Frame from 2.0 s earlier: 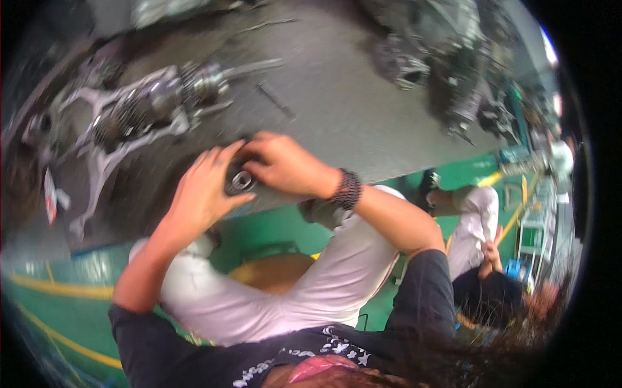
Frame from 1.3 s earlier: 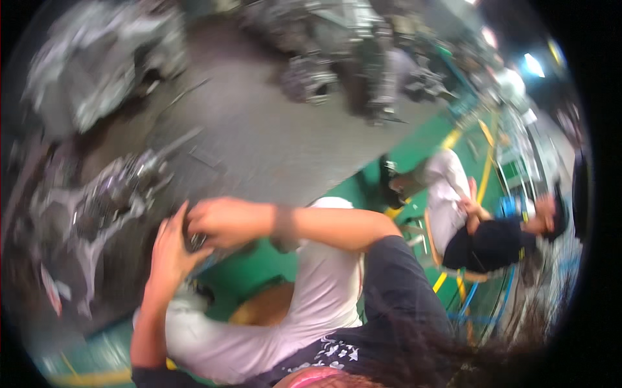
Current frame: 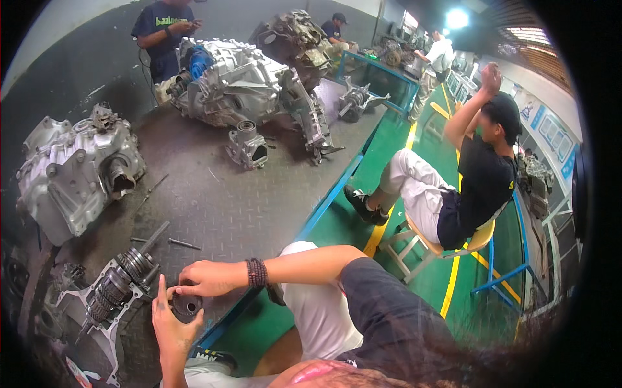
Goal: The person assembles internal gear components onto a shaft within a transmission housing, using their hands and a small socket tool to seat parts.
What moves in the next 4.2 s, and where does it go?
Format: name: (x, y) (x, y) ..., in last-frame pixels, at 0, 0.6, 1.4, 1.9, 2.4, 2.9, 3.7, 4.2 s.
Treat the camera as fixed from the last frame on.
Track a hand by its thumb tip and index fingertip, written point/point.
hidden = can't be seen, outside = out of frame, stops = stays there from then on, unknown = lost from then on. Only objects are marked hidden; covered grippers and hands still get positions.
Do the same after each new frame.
left hand: (199, 313)/(160, 273) (193, 310)/(164, 283) (199, 311)/(183, 300) (197, 308)/(181, 297) (197, 312)/(181, 296) (199, 308)/(181, 290) (200, 305)/(182, 288) (202, 311)/(185, 297)
right hand: (179, 290)/(186, 283) (186, 300)/(172, 292) (198, 300)/(183, 292) (193, 308)/(173, 298) (198, 303)/(182, 295) (202, 301)/(192, 292) (205, 301)/(191, 290) (205, 305)/(195, 294)

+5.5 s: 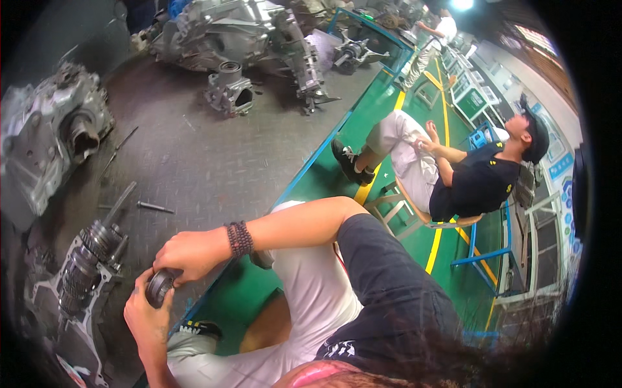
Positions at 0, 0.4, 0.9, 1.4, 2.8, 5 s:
dark internally toothed synchronizer ring: (159, 287) (168, 274) (165, 272) (154, 274) (158, 301) (175, 271)
left hand: (169, 292)/(150, 271) (177, 290)/(148, 258) (172, 281)/(151, 260) (152, 287)/(139, 274) (113, 284)/(132, 255) (167, 275)/(148, 259)
right hand: (182, 285)/(167, 272) (183, 273)/(158, 258) (178, 277)/(160, 263) (160, 281)/(159, 273) (166, 317)/(140, 285) (183, 273)/(146, 246)

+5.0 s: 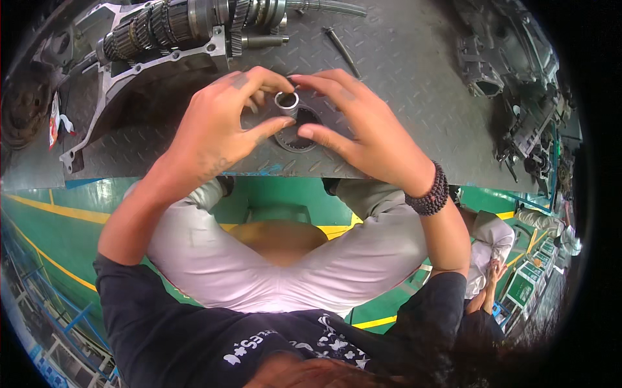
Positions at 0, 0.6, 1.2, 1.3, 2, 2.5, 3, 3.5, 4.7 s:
small shiny metal bushing: (287, 101) (308, 117) (302, 126) stops
slim metal socket tool: (342, 51) (342, 51) (342, 51) (342, 51) (333, 48) (350, 77) (326, 42) (341, 28) hidden
left hand: (278, 121)/(278, 86) (276, 141)/(292, 75) (277, 145)/(294, 79) (281, 145)/(296, 81) (319, 105)/(339, 54) (263, 29)/outside (249, 26)/outside (246, 21)/outside (241, 29)/outside
right hand: (304, 140)/(299, 73) (315, 130)/(311, 106) (312, 135)/(307, 103) (313, 124)/(312, 95) (349, 63)/(357, 56) (361, 84)/(374, 82) (344, 43)/(354, 40) (361, 9)/(344, 3) (271, 32)/outside

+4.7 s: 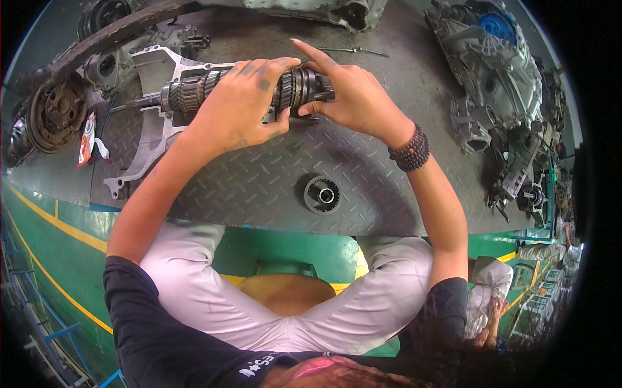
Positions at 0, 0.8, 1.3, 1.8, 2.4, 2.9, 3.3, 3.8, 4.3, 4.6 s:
splined steel gear hub: (321, 87) (320, 86) (323, 92) (343, 93) (322, 94) (319, 96) (328, 90) (385, 79) outside (147, 5)
right hand: (308, 111)/(299, 40) (306, 115)/(299, 38) (306, 119)/(303, 45) (336, 111)/(336, 68) (320, 114)/(317, 71) (314, 111)/(316, 64) (327, 105)/(328, 65) (391, 77)/(378, 73) (376, 64)/(357, 57) (385, 82)/(370, 73)

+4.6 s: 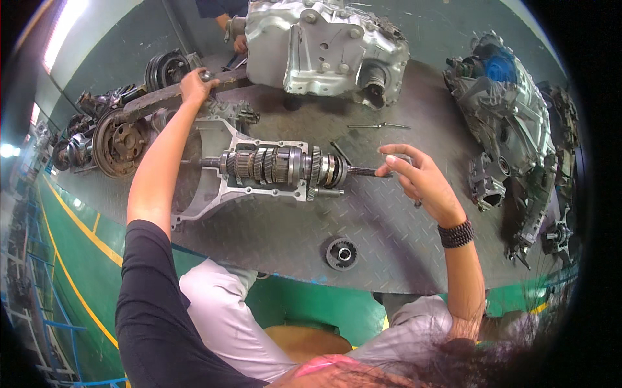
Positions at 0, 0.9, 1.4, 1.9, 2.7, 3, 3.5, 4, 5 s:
slim metal socket tool: (417, 202) (411, 209) hidden hidden hidden (414, 159) (424, 199) (439, 224) (431, 193)
splined steel gear hub: (205, 76) (201, 78) (221, 75) (221, 75) hidden hidden hidden hidden hidden
slotted splined steel gear hub: (292, 103) (292, 103) (292, 103) (285, 104) (315, 121) (375, 131) (388, 169) (377, 193) (275, 162)
left hand: (220, 81)/(207, 72) (209, 80)/(183, 65) (206, 46)/(200, 40) (284, 117)/(287, 105) (314, 127)/(317, 112) (367, 137)/(374, 113) (378, 198)/(371, 122) (348, 205)/(336, 144) (262, 125)/(293, 124)
right hand: (391, 156)/(383, 149) (380, 165)/(370, 158) (370, 180)/(362, 177) (365, 179)/(356, 179) (375, 176)/(368, 173) (390, 151)/(392, 124) (395, 181)/(392, 148) (398, 203)/(396, 168) (405, 164)/(403, 162)

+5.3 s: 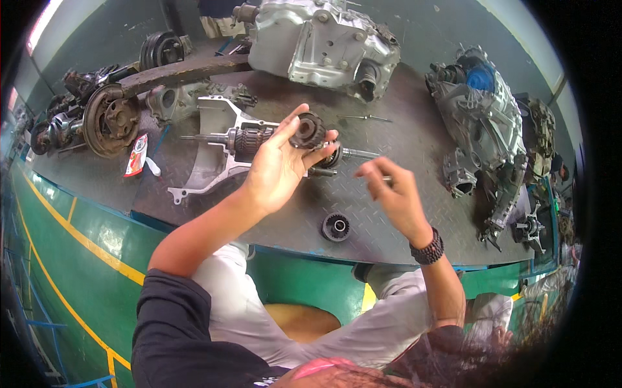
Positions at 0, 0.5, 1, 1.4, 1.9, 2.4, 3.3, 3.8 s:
slim metal socket tool: (386, 179) (373, 184) hidden hidden hidden hidden hidden hidden
slotted splined steel gear hub: (307, 131) (329, 154) (343, 195) (357, 184) (350, 204) (338, 223) (359, 209) (361, 210)
left hand: (294, 117)/(310, 105) (337, 170)/(331, 127) (340, 208)/(334, 155) (339, 141)/(323, 113) (300, 37)/(275, 13) (290, 36)/(276, 9) (363, 174)/(375, 159) (345, 225)/(349, 203)
right hand: (362, 171)/(360, 173) (356, 181)/(364, 151) (337, 211)/(341, 169) (343, 201)/(356, 164) (336, 223)/(346, 182) (324, 240)/(329, 198) (351, 220)/(368, 208) (358, 220)/(371, 205)

